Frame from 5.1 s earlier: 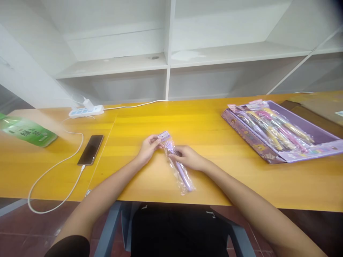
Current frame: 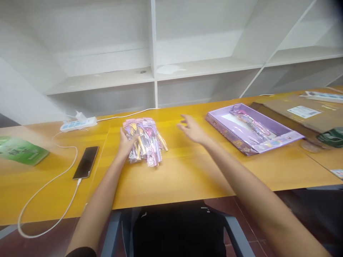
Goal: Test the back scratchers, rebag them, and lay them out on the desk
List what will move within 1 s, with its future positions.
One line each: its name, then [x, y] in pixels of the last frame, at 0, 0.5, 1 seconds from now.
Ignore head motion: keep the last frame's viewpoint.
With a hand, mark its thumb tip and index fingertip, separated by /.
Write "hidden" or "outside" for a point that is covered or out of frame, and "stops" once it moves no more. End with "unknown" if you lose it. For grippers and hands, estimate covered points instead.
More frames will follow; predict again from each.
right hand: [180, 123]/[181, 115] [249, 128]/[266, 121] [246, 123]/[260, 121]

